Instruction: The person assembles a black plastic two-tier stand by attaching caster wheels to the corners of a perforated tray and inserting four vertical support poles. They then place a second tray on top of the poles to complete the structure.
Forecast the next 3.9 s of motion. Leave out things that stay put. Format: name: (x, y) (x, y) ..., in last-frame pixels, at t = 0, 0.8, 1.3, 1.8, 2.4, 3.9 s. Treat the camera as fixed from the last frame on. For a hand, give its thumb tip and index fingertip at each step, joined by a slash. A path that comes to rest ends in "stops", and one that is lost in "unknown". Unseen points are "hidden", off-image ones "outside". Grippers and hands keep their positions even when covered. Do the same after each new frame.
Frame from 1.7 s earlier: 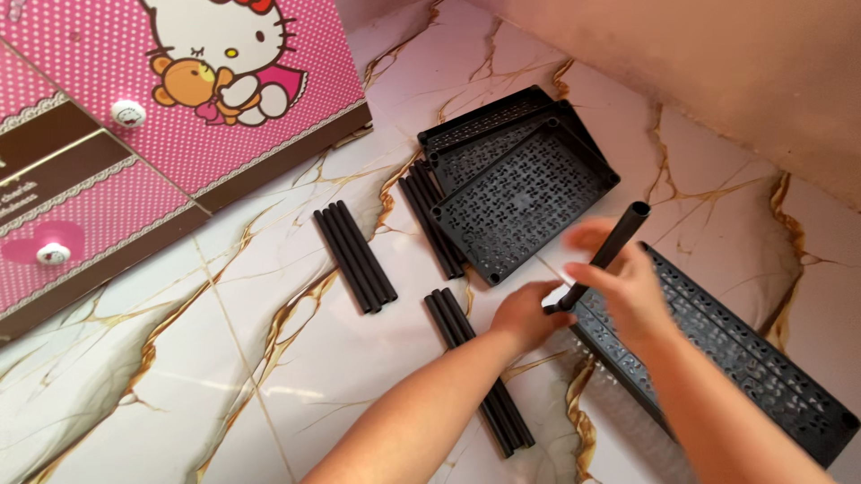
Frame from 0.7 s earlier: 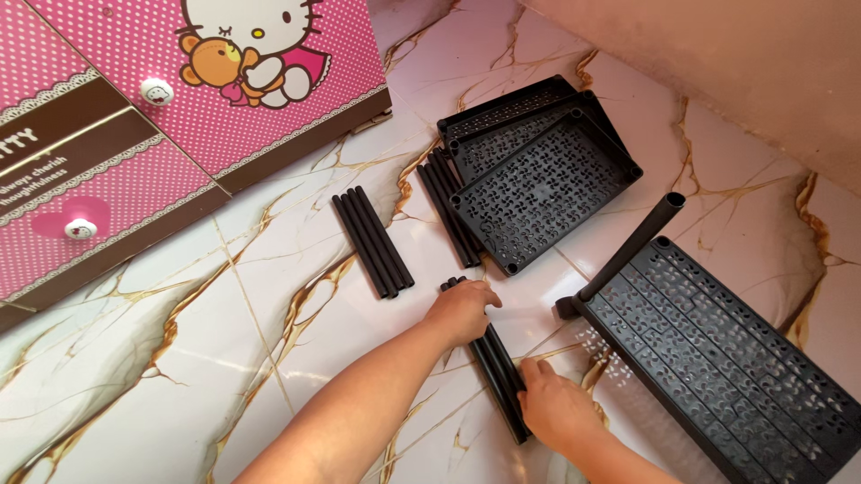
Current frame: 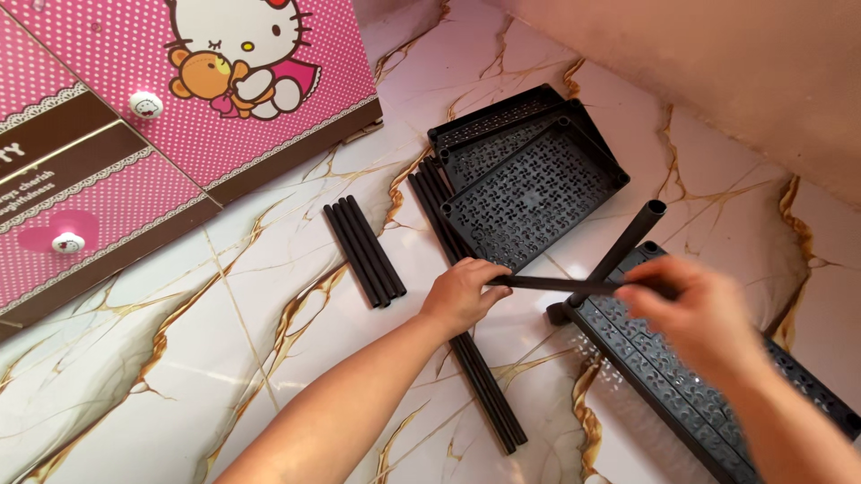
black plastic support pole: (579, 286) (858, 227) (781, 184) (741, 182) (716, 181) (692, 182)
left hand: (507, 293)/(508, 276) (614, 300)/(588, 261) (573, 307)/(573, 292) (572, 314)/(571, 297) stops
right hand: (627, 298)/(626, 289) (825, 207)/(812, 207) (741, 173)/(731, 172) (709, 177)/(704, 179) (685, 187)/(689, 187) (678, 158)/(678, 185)

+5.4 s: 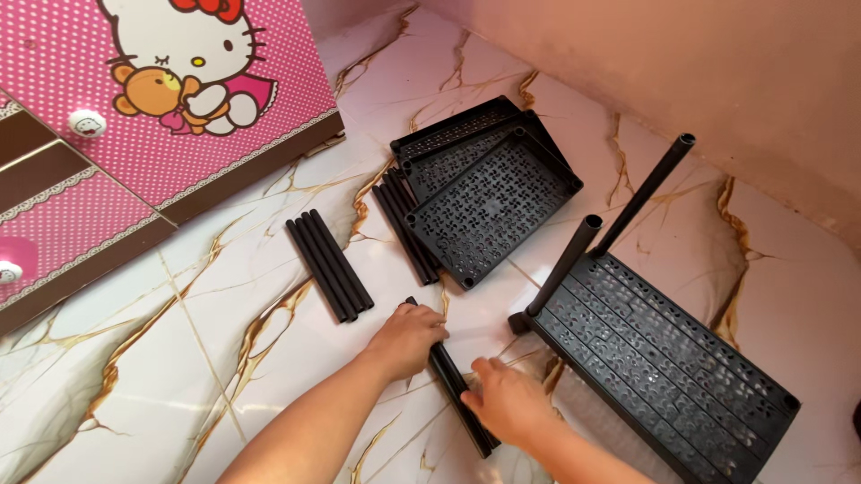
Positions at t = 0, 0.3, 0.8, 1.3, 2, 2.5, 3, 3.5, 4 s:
black plastic support pole: (455, 372) (460, 370) (558, 312) (794, 290) outside outside outside outside outside
left hand: (422, 346)/(444, 336) (419, 346)/(442, 335) (476, 303)/(485, 277) (631, 364)/(629, 338) (661, 440)/(664, 392) (666, 444)/(675, 388) (671, 442)/(678, 386) (672, 439)/(676, 387) (676, 446)/(679, 393)
right hand: (466, 395)/(479, 371) (480, 406)/(489, 392) (590, 332)/(583, 313) outside/(834, 228) outside outside outside outside outside

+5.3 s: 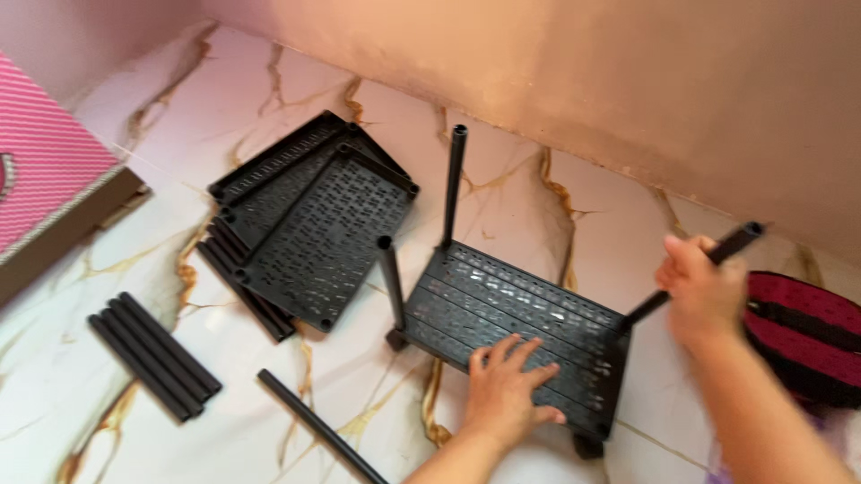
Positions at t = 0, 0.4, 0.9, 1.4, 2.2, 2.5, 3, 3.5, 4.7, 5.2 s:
black plastic support pole: (683, 281) (689, 281) (699, 281) (712, 250) stops
black plastic support pole: (323, 429) (323, 429) (323, 429) (329, 438) (434, 369) (503, 346) (607, 324) (648, 358) (690, 371) (685, 365)
left hand: (562, 426)/(556, 371) (562, 426)/(557, 370) (549, 434)/(558, 378) outside/(366, 466) (458, 380)/(476, 354) (487, 366)/(489, 329) (510, 390)/(510, 365) (514, 422)/(517, 379) (494, 388)/(514, 348) (499, 377)/(521, 344)
right hand: (674, 246)/(690, 274) (662, 267)/(681, 292) (669, 259)/(679, 275) (583, 309)/(617, 277) (504, 377)/(505, 334) (561, 335)/(562, 309) (684, 279)/(683, 258) (712, 328)/(706, 337) (737, 347)/(732, 358) (733, 348)/(736, 368)

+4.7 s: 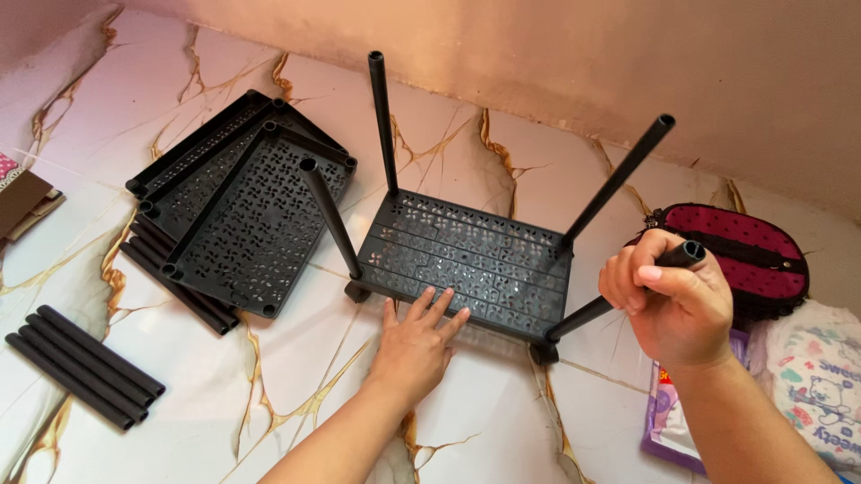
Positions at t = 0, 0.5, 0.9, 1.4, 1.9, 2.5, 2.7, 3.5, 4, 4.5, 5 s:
black plastic support pole: (612, 300) (609, 296) (596, 300) (594, 298) (597, 299) (596, 298) (595, 296) (594, 304) (603, 305) (597, 302) (616, 303)
left hand: (450, 353)/(466, 312) (453, 343)/(471, 307) (483, 329)/(483, 292) (489, 326)/(488, 290) (489, 326)/(489, 291) (486, 326)/(486, 291) (487, 325)/(487, 291) (487, 328)/(488, 294) (485, 329)/(487, 295) (483, 329)/(487, 295) (460, 315)/(468, 284)
right hand: (654, 272)/(652, 283) (651, 273)/(657, 293) (624, 286)/(644, 299) (613, 276)/(636, 296) (609, 282)/(629, 304) (577, 269)/(597, 302) (576, 266)/(589, 301) (570, 280)/(576, 316) (583, 294)/(600, 319) (581, 268)/(592, 305) (643, 250)/(658, 200)

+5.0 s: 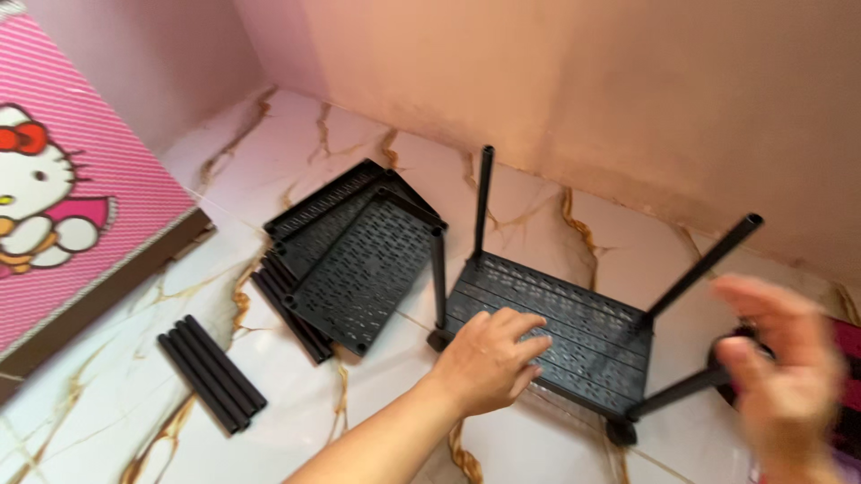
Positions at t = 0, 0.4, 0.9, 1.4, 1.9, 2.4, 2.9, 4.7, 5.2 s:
black perforated tray: (365, 269) (365, 269) (365, 269) (365, 269) (378, 260) (372, 262) (375, 260) (429, 135) (509, 171)
left hand: (536, 371)/(546, 343) (410, 271)/(405, 244) (347, 306)/(339, 270) (363, 381)/(363, 341) (376, 338)/(373, 349) (367, 330)/(364, 351) (363, 324)/(355, 327) (234, 208)/(231, 220) (242, 181)/(237, 193)
right hand: (723, 339)/(740, 296) (508, 307)/(519, 229) (329, 277)/(310, 201) (335, 321)/(318, 251) (359, 331)/(349, 277) (373, 334)/(367, 288) (367, 343)/(362, 296) (623, 163)/(605, 55) (812, 259)/(780, 114)

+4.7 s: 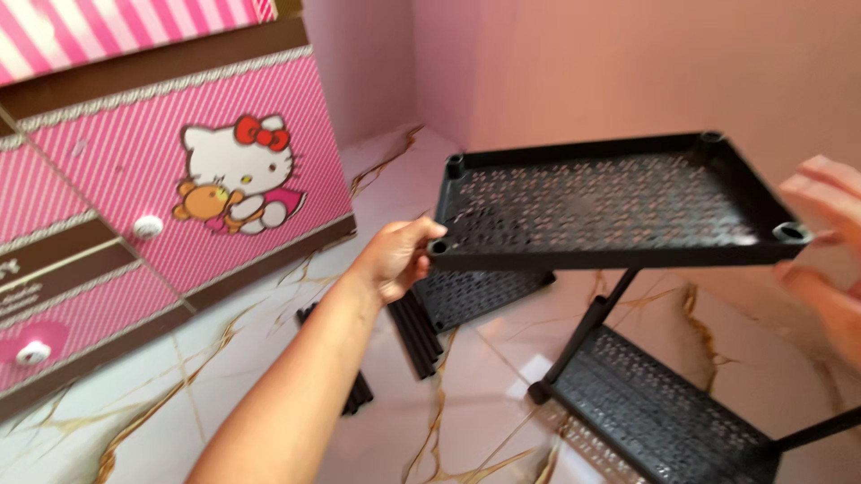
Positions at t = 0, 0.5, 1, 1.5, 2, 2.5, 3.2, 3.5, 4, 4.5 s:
black perforated tray: (605, 204) (712, 248) (837, 335) (845, 303) outside outside outside outside outside outside
left hand: (439, 227)/(434, 236) (478, 214)/(472, 221) (560, 209)/(568, 202) (588, 230)/(590, 163) (627, 239)/(624, 167) (645, 208)/(638, 163) (640, 237)/(623, 225) (628, 246)/(616, 226) (653, 250)/(633, 228) (639, 244)/(634, 226)
right hand: (786, 262)/(790, 183) outside outside outside outside outside outside outside outside outside

